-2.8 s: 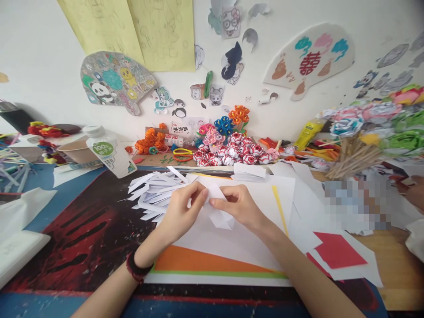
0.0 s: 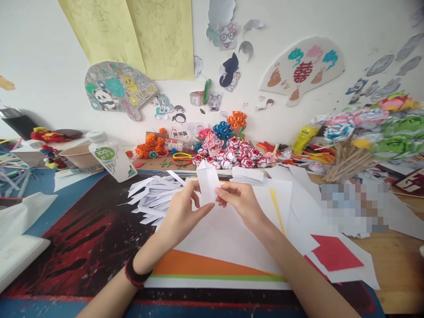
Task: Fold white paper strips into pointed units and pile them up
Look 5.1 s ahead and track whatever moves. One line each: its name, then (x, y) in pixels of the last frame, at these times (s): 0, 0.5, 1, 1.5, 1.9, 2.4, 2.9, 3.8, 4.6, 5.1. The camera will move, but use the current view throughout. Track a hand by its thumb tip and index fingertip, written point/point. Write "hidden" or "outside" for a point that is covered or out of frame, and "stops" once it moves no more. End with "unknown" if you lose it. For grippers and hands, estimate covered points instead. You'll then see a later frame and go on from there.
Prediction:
white folded paper strip: (208, 183) (209, 181) (211, 177) (218, 183) (220, 184) (221, 186) (220, 188) (221, 187) (220, 186) (213, 206)
left hand: (211, 203)/(205, 187) (201, 202)/(212, 202) (205, 191)/(204, 180) (206, 191)/(207, 197) (206, 192)/(206, 198) (207, 194)/(207, 201) (207, 193)/(206, 198) (211, 197)/(204, 211) (207, 193)/(205, 200) (201, 204)/(198, 210)
right hand: (216, 189)/(215, 195) (217, 189)/(216, 193) (214, 194)/(211, 188) (209, 201)/(207, 191) (209, 203)/(206, 193) (210, 197)/(207, 192) (210, 202)/(209, 198) (211, 202)/(212, 202) (211, 199)/(209, 196) (223, 207)/(229, 211)

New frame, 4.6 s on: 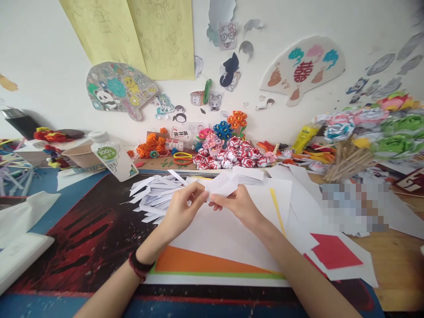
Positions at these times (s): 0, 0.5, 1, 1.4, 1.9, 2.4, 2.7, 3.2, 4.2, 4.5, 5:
white folded paper strip: (221, 185) (214, 205) (215, 206) (216, 210) (217, 211) (217, 213) (216, 213) (216, 212) (218, 212) (217, 210) (219, 216)
left hand: (207, 191)/(206, 199) (201, 202)/(199, 209) (203, 206)/(202, 207) (206, 203)/(206, 205) (208, 207)/(209, 206) (211, 212)/(210, 211) (208, 212)/(209, 212) (210, 213)/(209, 213) (212, 208)/(205, 210) (211, 205)/(211, 206) (217, 208)/(217, 213)
right hand: (211, 197)/(210, 194) (224, 206)/(229, 210) (224, 207)/(225, 205) (226, 207)/(223, 203) (224, 206)/(221, 206) (226, 205)/(220, 208) (225, 206)/(222, 209) (223, 207)/(222, 210) (230, 207)/(221, 210) (221, 208)/(219, 205) (222, 209)/(222, 213)

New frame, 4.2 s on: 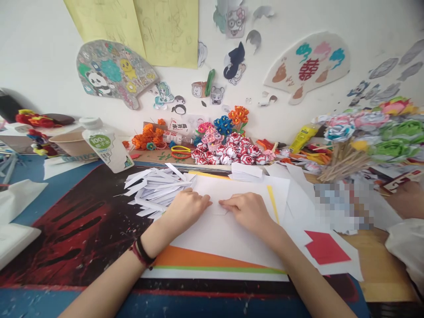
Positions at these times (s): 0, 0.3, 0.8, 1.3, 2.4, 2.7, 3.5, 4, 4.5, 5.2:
white folded paper strip: (216, 208) (215, 206) (217, 212) (219, 209) (223, 189) (219, 200) (218, 210) stops
left hand: (211, 203)/(203, 205) (210, 200)/(210, 202) (216, 203)/(215, 208) (209, 197)/(209, 201) (216, 198)/(209, 207) (209, 203)/(202, 207) (208, 204)/(211, 208) (212, 207)/(209, 211) (211, 213)/(210, 213) (211, 215)/(210, 216)
right hand: (228, 203)/(220, 205) (220, 203)/(217, 201) (221, 205)/(220, 208) (224, 204)/(224, 204) (218, 204)/(218, 210) (226, 195)/(225, 196) (229, 205)/(225, 209) (225, 207)/(221, 207) (222, 211)/(222, 211) (224, 209)/(225, 213)

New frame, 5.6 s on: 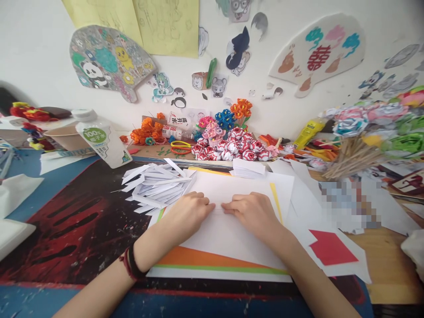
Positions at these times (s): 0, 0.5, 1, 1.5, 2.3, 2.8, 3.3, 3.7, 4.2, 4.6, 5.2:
white folded paper strip: (218, 208) (220, 210) (220, 209) (219, 213) (223, 209) (220, 201) (205, 170) hidden hidden hidden hidden
white paper strip: (249, 166) (249, 166) (249, 166) (249, 166) (249, 166) (249, 166) (249, 166) (245, 166) (231, 151) (212, 162) (208, 175)
left hand: (207, 211)/(209, 213) (212, 208)/(206, 211) (211, 206)/(212, 206) (212, 215)/(204, 217) (220, 206)/(218, 211) (209, 199)/(209, 206) (191, 179)/(192, 183) (167, 168)/(162, 168) (201, 180)/(203, 172) (203, 171)/(202, 154) (208, 181)/(211, 178)
right hand: (229, 208)/(223, 210) (230, 206)/(225, 206) (228, 207)/(226, 209) (230, 215)/(231, 218) (231, 206)/(228, 213) (233, 202)/(229, 204) (243, 181)/(239, 181) (253, 169)/(251, 169) (241, 156)/(239, 156) (207, 173)/(210, 175) (212, 182)/(214, 174)

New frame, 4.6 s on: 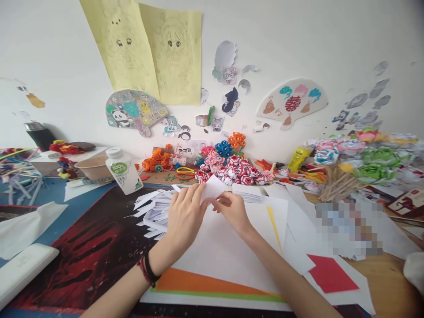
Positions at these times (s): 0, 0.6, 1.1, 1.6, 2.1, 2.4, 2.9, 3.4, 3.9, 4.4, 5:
white paper strip: (213, 189) (210, 200) (209, 216) (209, 217) (208, 218) (208, 226) (208, 230) (210, 234) (214, 232) (217, 220) (225, 208)
left hand: (206, 197)/(205, 183) (210, 206)/(213, 203) (212, 208)/(212, 209) (210, 208)/(210, 210) (210, 209)/(209, 212) (208, 205)/(207, 209) (208, 207)/(207, 211) (209, 210)/(207, 220) (211, 211)/(206, 224) (215, 215)/(210, 226) (218, 218)/(214, 231)
right hand: (210, 199)/(212, 200) (214, 207)/(216, 199) (214, 208)/(215, 212) (214, 209)/(215, 212) (213, 208)/(214, 213) (213, 211)/(214, 217) (212, 212)/(214, 222) (211, 216)/(216, 223) (215, 211)/(217, 217) (220, 203)/(221, 208) (232, 192)/(232, 198)

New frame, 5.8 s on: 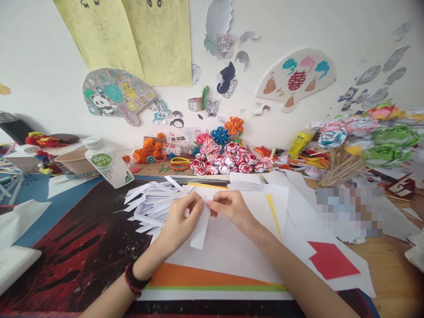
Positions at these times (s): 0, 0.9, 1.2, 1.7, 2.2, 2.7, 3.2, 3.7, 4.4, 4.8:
white paper strip: (201, 223) (201, 232) (212, 216) (229, 191) (210, 202) (207, 203) (206, 211) (205, 213) (208, 205) (207, 202)
left hand: (204, 200)/(201, 213) (207, 206)/(201, 218) (207, 210)/(202, 221) (199, 203)/(199, 211) (210, 208)/(209, 199) (203, 208)/(206, 202) (199, 198)/(198, 201) (196, 205)/(204, 197) (202, 196)/(203, 199) (203, 197)/(203, 200)
right hand: (206, 203)/(210, 210) (207, 202)/(207, 204) (218, 191)/(219, 191) (236, 175)/(237, 179) (216, 188)/(213, 185) (205, 205)/(200, 198) (207, 204)/(200, 199) (204, 207)/(201, 206) (210, 203)/(205, 207) (211, 202)/(207, 207)

